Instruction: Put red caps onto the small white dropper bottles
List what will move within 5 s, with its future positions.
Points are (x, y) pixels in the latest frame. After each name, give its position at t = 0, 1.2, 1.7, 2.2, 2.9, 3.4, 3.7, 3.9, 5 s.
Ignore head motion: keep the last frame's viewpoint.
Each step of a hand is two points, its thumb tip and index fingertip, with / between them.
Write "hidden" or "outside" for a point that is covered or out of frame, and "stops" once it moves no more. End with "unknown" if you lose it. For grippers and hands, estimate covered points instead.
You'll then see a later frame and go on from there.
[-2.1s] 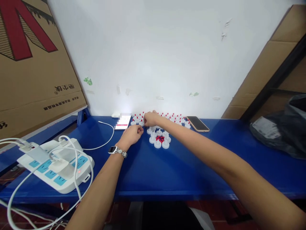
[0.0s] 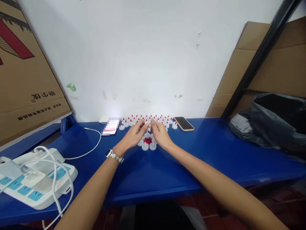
white dropper bottle: (147, 127) (134, 129) (135, 132) hidden hidden hidden hidden hidden hidden
white dropper bottle: hidden hidden (133, 126) (139, 122) (147, 125) (141, 125) (145, 127) (148, 120) hidden
left hand: (149, 124)/(147, 130) (127, 133)/(134, 127) (130, 129)/(131, 125) (142, 125)/(141, 121) (148, 126)/(148, 127) (143, 127)/(143, 123) (147, 129)/(147, 125) (146, 128)/(144, 122) (140, 123)/(140, 127)
right hand: (151, 118)/(154, 131) (135, 126)/(134, 127) (134, 124)/(135, 124) (145, 121)/(145, 125) (150, 120)/(152, 130) (149, 132)/(153, 136) (147, 124)/(148, 125) (150, 118)/(150, 119) (149, 122)/(147, 123)

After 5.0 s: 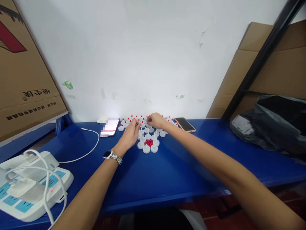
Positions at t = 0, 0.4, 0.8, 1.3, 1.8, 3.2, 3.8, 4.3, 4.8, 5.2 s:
white dropper bottle: hidden hidden hidden hidden hidden hidden hidden (141, 126) (147, 125) (148, 125)
left hand: (141, 125)/(141, 128) (147, 130)/(149, 129) (146, 128)/(148, 129) (150, 129)/(149, 122) (150, 126)/(149, 130) (144, 129)/(142, 123) (140, 131)/(140, 133) (138, 130)/(138, 131) (149, 128)/(148, 122) (151, 127)/(152, 124)
right hand: (150, 123)/(148, 124) (150, 125)/(149, 127) (146, 121)/(147, 121) (150, 120)/(152, 127) (153, 119)/(156, 130) (149, 118)/(149, 119) (147, 122)/(145, 122) (140, 123)/(142, 123) (150, 120)/(153, 128) (151, 118)/(153, 130)

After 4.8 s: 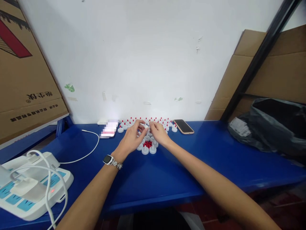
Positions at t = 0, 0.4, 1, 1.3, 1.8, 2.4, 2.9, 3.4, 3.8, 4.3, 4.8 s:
white dropper bottle: (145, 127) (146, 127) (145, 129) (141, 123) (141, 126) hidden hidden hidden hidden hidden hidden
white dropper bottle: hidden hidden hidden hidden hidden hidden hidden hidden (135, 123) (146, 129) (141, 129)
left hand: (148, 129)/(146, 124) (150, 129)/(150, 126) (143, 131)/(143, 126) (139, 129)/(137, 124) (137, 131)/(137, 130) (141, 131)/(140, 132) (132, 130)/(134, 129) (129, 130)/(130, 130) (133, 129)/(131, 123) (150, 133)/(149, 125) (144, 131)/(143, 125)
right hand: (149, 122)/(151, 130) (149, 120)/(151, 132) (146, 128)/(147, 131) (141, 121)/(142, 121) (143, 125)/(143, 124) (157, 153)/(156, 155) (142, 125)/(142, 123) (136, 125)/(137, 123) (135, 119)/(136, 121) (150, 122)/(152, 132) (148, 136)/(151, 139)

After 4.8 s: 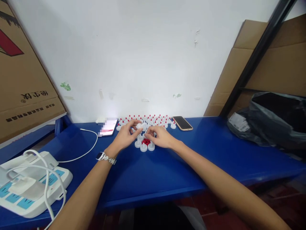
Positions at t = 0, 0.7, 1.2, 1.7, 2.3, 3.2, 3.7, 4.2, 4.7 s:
white dropper bottle: (140, 127) (132, 128) hidden hidden hidden hidden hidden hidden hidden
white dropper bottle: hidden hidden (128, 124) (140, 124) (129, 119) (141, 122) hidden hidden hidden
left hand: (142, 128)/(142, 123) (124, 130)/(129, 123) (124, 130)/(127, 125) (143, 127)/(140, 122) (135, 120)/(136, 120) (136, 128)/(140, 126) (133, 129)/(136, 127) (133, 130)/(137, 126) (139, 128)/(138, 119)
right hand: (147, 134)/(150, 137) (133, 124)/(132, 125) (128, 121)/(129, 121) (143, 120)/(145, 125) (155, 119)/(157, 128) (142, 119)/(141, 120) (139, 121)/(138, 122) (135, 119)/(136, 116) (140, 117)/(143, 121)

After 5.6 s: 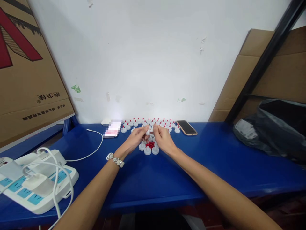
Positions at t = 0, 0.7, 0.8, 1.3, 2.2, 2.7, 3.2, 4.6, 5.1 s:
white dropper bottle: (150, 130) (150, 130) (150, 129) (141, 127) (137, 126) hidden hidden hidden hidden
left hand: (150, 126)/(147, 136) (153, 133)/(152, 128) (153, 131)/(152, 131) (143, 128)/(142, 126) (135, 132)/(136, 130) (138, 133)/(138, 131) (148, 131)/(146, 126) (145, 131)/(144, 126) (140, 132)/(140, 131)
right hand: (153, 125)/(155, 135) (154, 124)/(156, 136) (154, 124)/(155, 136) (152, 134)/(156, 140) (139, 122)/(138, 124) (144, 120)/(145, 120) (148, 124)/(149, 126) (147, 124)/(147, 126) (145, 120)/(144, 120)

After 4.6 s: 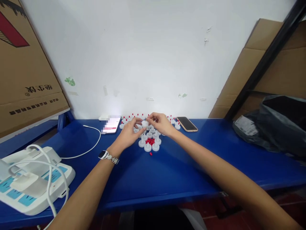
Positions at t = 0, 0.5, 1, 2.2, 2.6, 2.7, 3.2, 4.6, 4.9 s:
left hand: (146, 128)/(144, 122) (140, 128)/(140, 127) (141, 127)/(142, 127) (144, 128)/(143, 129) (149, 128)/(148, 129) (153, 126)/(152, 127) (165, 128)/(161, 130) (157, 133)/(157, 133) (158, 132)/(157, 134)
right hand: (148, 120)/(147, 122) (145, 116)/(143, 116) (142, 147)/(144, 142) (154, 139)/(154, 139) (164, 125)/(165, 126) (163, 129)/(165, 127) (164, 130)/(163, 128) (166, 133)/(167, 133) (165, 129)/(165, 127)

